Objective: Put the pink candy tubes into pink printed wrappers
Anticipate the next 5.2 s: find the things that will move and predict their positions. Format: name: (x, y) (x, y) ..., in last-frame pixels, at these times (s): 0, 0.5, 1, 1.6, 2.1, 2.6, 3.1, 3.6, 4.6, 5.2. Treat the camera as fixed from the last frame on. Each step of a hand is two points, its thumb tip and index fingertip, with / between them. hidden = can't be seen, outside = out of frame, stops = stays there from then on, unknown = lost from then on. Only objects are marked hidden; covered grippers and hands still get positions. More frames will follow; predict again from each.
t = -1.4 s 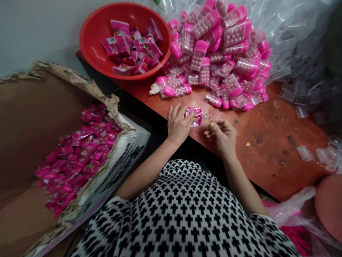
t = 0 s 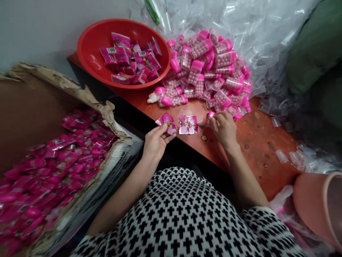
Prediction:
pink printed wrapper: (167, 123) (168, 124) (170, 121) (176, 118) (182, 117) (182, 118) (182, 119) (170, 125) hidden hidden
pink-capped candy tube: (211, 119) (207, 127) (184, 137) (185, 135) (187, 135) (186, 139) (186, 136) (178, 135) hidden hidden
pink printed wrapper: hidden hidden hidden hidden hidden hidden hidden hidden (194, 121) (188, 127)
pink-capped candy tube: (218, 111) (218, 111) (218, 111) (218, 111) (218, 111) (218, 111) (218, 111) (218, 111) (218, 111) (213, 104)
left hand: (168, 123)/(168, 126) (168, 120)/(169, 124) (174, 120)/(173, 125) (184, 124)/(181, 129) (188, 127)/(182, 135) (188, 129)/(183, 134) (188, 128)/(184, 133) (178, 134)/(176, 135) (194, 128)/(196, 124) (192, 130)/(186, 133)
right hand: (210, 117)/(211, 119) (206, 126)/(206, 128) (183, 136)/(185, 137) (184, 137)/(184, 137) (186, 136)/(187, 136) (186, 138)/(185, 139) (188, 139)/(188, 134) (183, 139)/(186, 133) (199, 123)/(201, 120) (217, 105)/(214, 104)

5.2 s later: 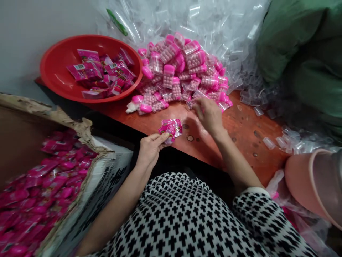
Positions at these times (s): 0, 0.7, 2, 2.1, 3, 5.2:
pink printed wrapper: (168, 131) (149, 129) (148, 127) (149, 126) (154, 126) (157, 124)
pink-capped candy tube: (192, 104) (183, 126) (169, 135) (168, 138) (174, 143) hidden
left hand: (171, 133)/(168, 138) (151, 130)/(150, 131) (153, 127)/(155, 130) (153, 127)/(155, 130) (157, 126)/(159, 128) (167, 133)/(166, 137)
right hand: (194, 105)/(192, 104) (202, 121)/(197, 121) (166, 140)/(170, 139) (165, 142)/(169, 140) (172, 146)/(177, 147) unknown

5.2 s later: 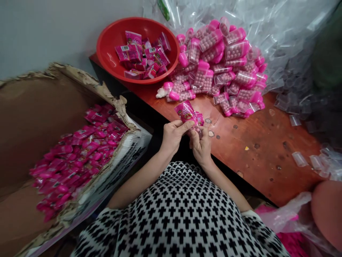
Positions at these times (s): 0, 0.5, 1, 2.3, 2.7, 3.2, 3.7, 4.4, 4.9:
pink printed wrapper: (185, 111) (185, 112) (182, 111) (172, 121) hidden hidden hidden hidden hidden
pink-capped candy tube: hidden (192, 127) (190, 126) (178, 129) hidden hidden hidden hidden hidden
pink printed wrapper: hidden hidden hidden hidden (193, 120) (197, 119) (195, 114) (178, 119) (173, 116)
left hand: (194, 122)/(191, 126) (193, 124)/(190, 129) (191, 122)/(187, 129) (182, 131)/(180, 135) (179, 124)/(177, 113) (198, 123)/(199, 120) (194, 120)/(193, 120) (182, 121)/(176, 127) (175, 118)/(175, 121)

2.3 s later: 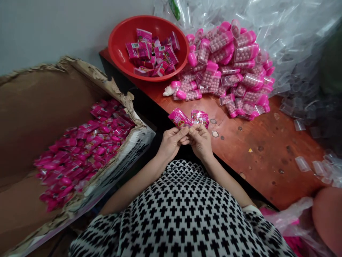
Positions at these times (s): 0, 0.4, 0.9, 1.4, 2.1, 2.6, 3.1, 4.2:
pink printed wrapper: hidden (200, 118) (203, 118) (202, 113) (185, 117) (180, 114) (180, 114) (183, 114)
pink-capped candy tube: (231, 109) (231, 109) (231, 109) (231, 109) (229, 103) (231, 110) (196, 130) (197, 128)
left hand: (189, 129)/(187, 133) (186, 122)/(184, 111) (203, 122)/(205, 120) (201, 118)/(199, 119) (189, 120)/(182, 125) (182, 116)/(181, 119) (182, 114)/(183, 118) (191, 117)/(189, 120)
right hand: (189, 129)/(192, 129) (220, 121)/(218, 123) (219, 120)/(217, 122) (203, 114)/(208, 107) (230, 109)/(223, 106) (228, 112)/(232, 112) (195, 135)/(201, 128) (196, 133)/(202, 127)

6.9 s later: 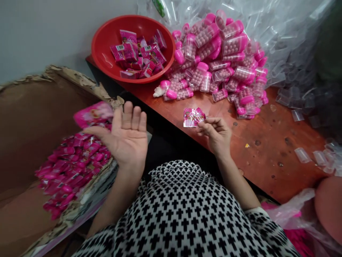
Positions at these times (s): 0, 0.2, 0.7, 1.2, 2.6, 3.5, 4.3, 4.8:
pink printed wrapper: hidden (195, 117) (201, 115) (196, 114) (174, 112) (185, 113) (171, 114) (173, 113)
pink-capped candy tube: (220, 95) (220, 95) (220, 95) (220, 95) (220, 95) (220, 95) (214, 110) (189, 126)
left hand: (102, 120)/(135, 109) (185, 122)/(182, 110) (202, 120)/(204, 115) (205, 121)/(207, 117) (175, 109)/(176, 113) (185, 116)/(184, 118) (173, 109)/(172, 116) (178, 111)/(177, 117)
right hand: (203, 124)/(206, 123) (219, 122)/(219, 123) (215, 120)/(216, 122) (213, 117)/(214, 117) (194, 111)/(200, 110) (190, 118)/(193, 116) (209, 113)/(215, 108) (185, 133)/(193, 125)

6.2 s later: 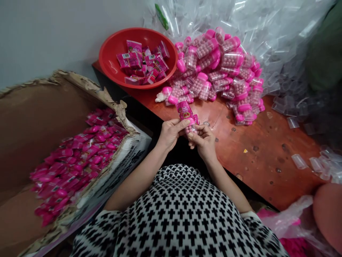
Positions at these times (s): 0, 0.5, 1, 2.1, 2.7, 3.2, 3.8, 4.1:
pink printed wrapper: (185, 111) (186, 114) (185, 116) (179, 118) (95, 116) hidden hidden hidden
pink-capped candy tube: (191, 128) (191, 130) (191, 131) (184, 133) hidden hidden hidden hidden
pink printed wrapper: (195, 119) (195, 119) (195, 119) (195, 119) (195, 119) (193, 121) (191, 118) (183, 122)
left hand: (191, 121)/(189, 125) (192, 124)/(189, 127) (192, 123)/(190, 129) (185, 124)/(185, 130) (112, 119)/(140, 109) (195, 125)/(197, 122) (193, 124)/(192, 126) (187, 123)/(181, 129)
right hand: (188, 133)/(193, 129) (187, 136)/(193, 133) (188, 136)/(192, 135) (187, 141)/(190, 134) (205, 126)/(208, 124) (208, 124)/(209, 125) (192, 120)/(197, 115) (201, 90)/(210, 89)

